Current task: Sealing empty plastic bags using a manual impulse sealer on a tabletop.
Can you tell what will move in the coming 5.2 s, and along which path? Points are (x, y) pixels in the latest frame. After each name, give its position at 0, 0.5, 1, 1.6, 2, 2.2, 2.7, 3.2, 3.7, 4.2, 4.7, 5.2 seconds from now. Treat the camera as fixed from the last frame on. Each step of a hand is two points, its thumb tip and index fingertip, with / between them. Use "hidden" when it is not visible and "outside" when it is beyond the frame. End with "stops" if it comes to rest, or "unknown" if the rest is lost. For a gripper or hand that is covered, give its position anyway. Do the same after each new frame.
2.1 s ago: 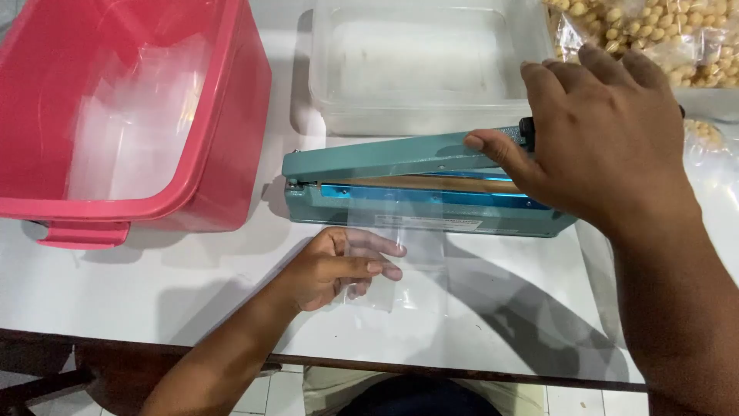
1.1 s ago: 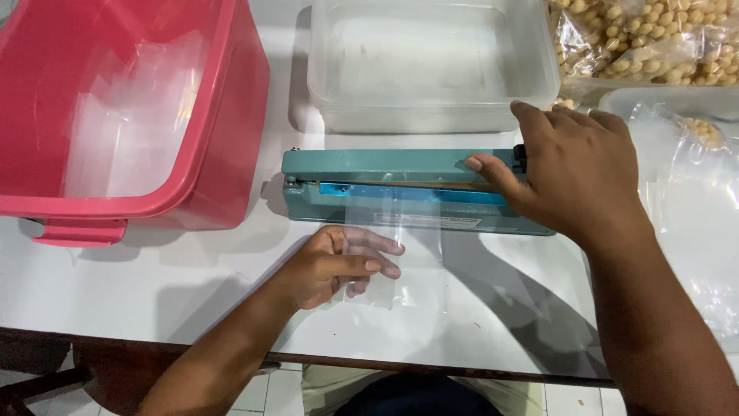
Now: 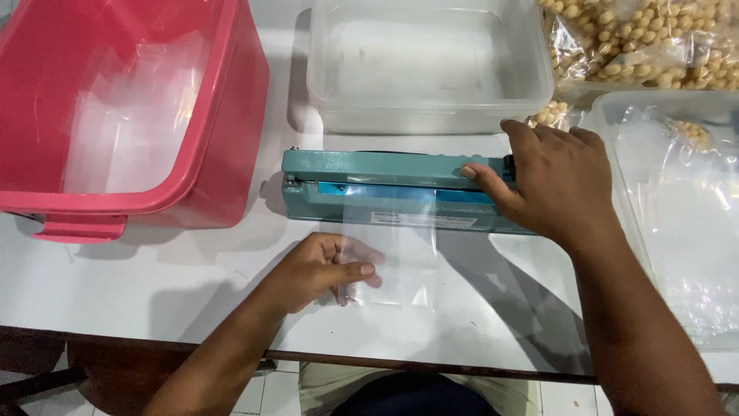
clear plastic bag: (389, 243) (431, 236) stops
left hand: (372, 270)/(382, 261) (363, 263)/(332, 236) (454, 222)/(432, 143) (462, 233)/(435, 144) (463, 237)/(436, 145) (463, 238)/(436, 146) (464, 240)/(436, 146) (464, 242)/(434, 146) (464, 241)/(435, 145) (464, 243)/(435, 145) (465, 243)/(435, 144) (430, 244)/(390, 196)
right hand: (468, 168)/(509, 129) (469, 168)/(505, 134) (464, 170)/(503, 133) (453, 186)/(498, 112) (453, 184)/(501, 113) (454, 184)/(504, 120) (456, 186)/(503, 123) (455, 185)/(504, 125) (457, 184)/(506, 126) (457, 184)/(506, 127) (457, 185)/(505, 127) (456, 184)/(512, 131)

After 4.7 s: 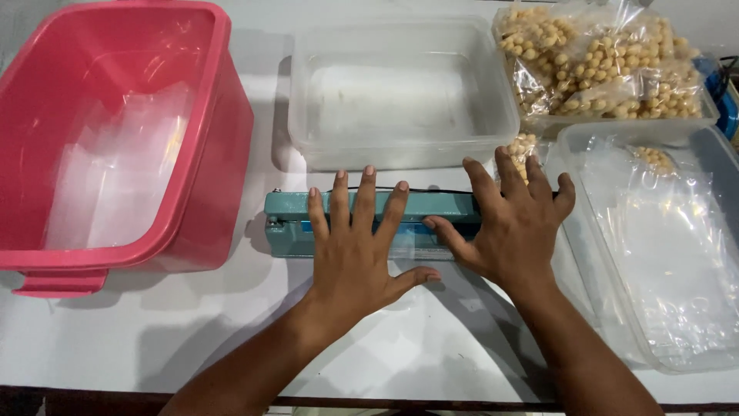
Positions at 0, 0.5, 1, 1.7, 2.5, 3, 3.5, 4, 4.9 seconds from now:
teal impulse sealer with hinged arm: (411, 206) (411, 208) (412, 211) (428, 192) (443, 197) stops
clear plastic bag: (397, 266) (397, 266) (381, 295) (379, 320) (385, 332) (377, 342) (403, 391) outside outside
left hand: (440, 275)/(405, 183) (406, 278)/(364, 234) (367, 300)/(346, 280) (357, 305)/(341, 280) (351, 302)/(342, 267) (347, 299)/(343, 262) (362, 351)/(355, 320) (373, 379)/(365, 350) (371, 331)/(373, 337)
right hand: (430, 219)/(470, 164) (428, 219)/(476, 168) (429, 219)/(477, 170) (426, 203)/(485, 130) (414, 286)/(407, 254) (405, 282)/(405, 237) (444, 353)/(442, 312) (460, 362)/(465, 328) (475, 343)/(548, 319)

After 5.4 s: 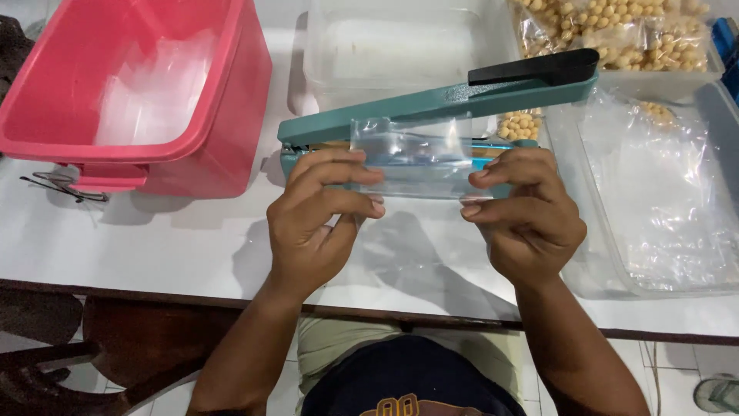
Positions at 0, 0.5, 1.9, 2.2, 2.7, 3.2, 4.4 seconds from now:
clear plastic bag: (412, 168) (410, 176) (411, 230) (410, 230) (416, 230) (435, 228) outside
left hand: (360, 187)/(382, 213) (359, 189)/(375, 216) (374, 220)/(382, 227) (377, 222)/(384, 230) (387, 222)/(387, 221) (399, 212)/(403, 219) (428, 197)/(417, 165)
right hand: (461, 203)/(469, 216) (457, 203)/(464, 217) (447, 219)/(443, 218) (448, 218)/(443, 221) (454, 216)/(449, 222) (483, 225)/(473, 224) outside

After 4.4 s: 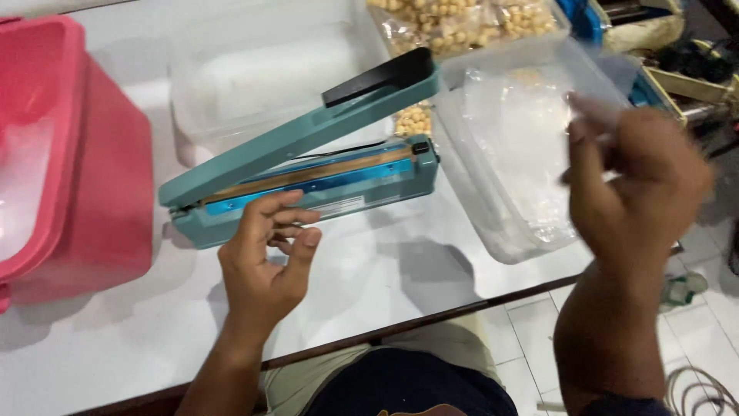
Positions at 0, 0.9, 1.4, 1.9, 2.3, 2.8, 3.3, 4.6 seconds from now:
clear plastic bag: hidden hidden hidden hidden hidden outside (299, 182) (311, 190)
left hand: (314, 228)/(298, 198) (326, 255)/(297, 214) outside (53, 215)/(58, 212) (34, 146)/(15, 190) outside (298, 239)/(307, 246) (270, 188)/(280, 192)
right hand: (585, 115)/(574, 102) (518, 140)/(548, 138) (347, 268)/(298, 277) (316, 294)/(301, 278) (318, 293)/(303, 275) (313, 286)/(296, 266) (366, 218)/(321, 179) (356, 165)/(350, 181)

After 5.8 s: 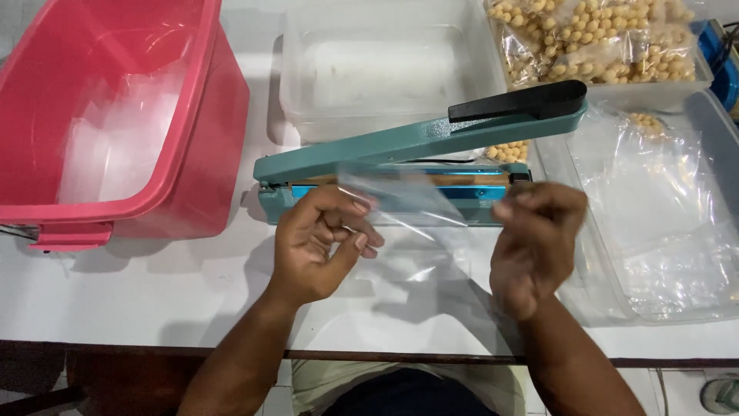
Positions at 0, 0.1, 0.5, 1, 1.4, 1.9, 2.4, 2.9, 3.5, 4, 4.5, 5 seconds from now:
clear plastic bag: (404, 225) (400, 223) (403, 211) (405, 207) (406, 210) (400, 214) (403, 214) (406, 211) (380, 252) (377, 246) (374, 244) (370, 241)
left hand: (365, 235)/(359, 212) (363, 240)/(362, 213) (369, 249)/(377, 206) (368, 266)/(370, 184) (367, 264)/(362, 173) (369, 254)/(350, 161) (365, 258)/(349, 157) (374, 270)/(377, 185) (348, 304)/(353, 230) (347, 292)/(329, 196) (337, 279)/(342, 220) (344, 286)/(353, 223)
right hand: (519, 298)/(490, 213) (518, 252)/(487, 187) (454, 235)/(460, 198) (453, 246)/(459, 183) (451, 248)/(466, 166) (449, 253)/(446, 190) (435, 261)/(440, 183) (435, 268)/(450, 165) (417, 305)/(418, 209) (409, 298)/(413, 200) (404, 298)/(408, 195) (403, 291)/(406, 202)

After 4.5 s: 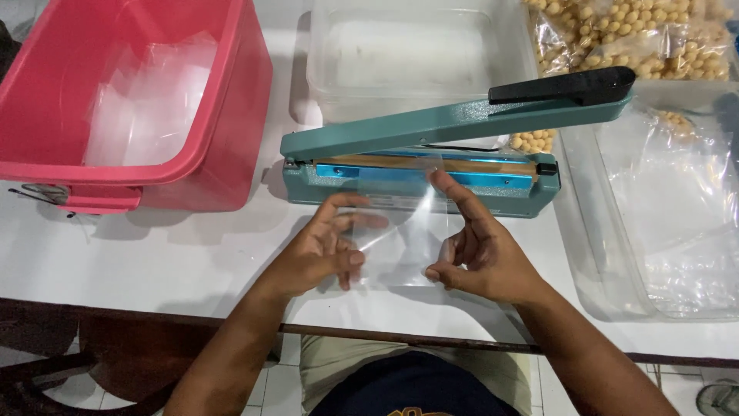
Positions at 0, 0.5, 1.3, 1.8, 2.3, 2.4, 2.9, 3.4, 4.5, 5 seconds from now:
teal impulse sealer with hinged arm: (450, 121) (450, 121) (450, 121) (450, 121) (450, 121) (450, 121) (450, 121) (450, 121) (431, 141) (427, 145)
clear plastic bag: (400, 223) (395, 220) (388, 216) (384, 215) stops
right hand: (427, 278)/(437, 177) (425, 272)/(433, 184) (415, 267)/(418, 191) (413, 269)/(417, 192) (414, 269)/(418, 190) (414, 269)/(418, 191) (417, 264)/(422, 184) (475, 195)/(498, 147) (451, 126)/(508, 92) (453, 130)/(510, 110)

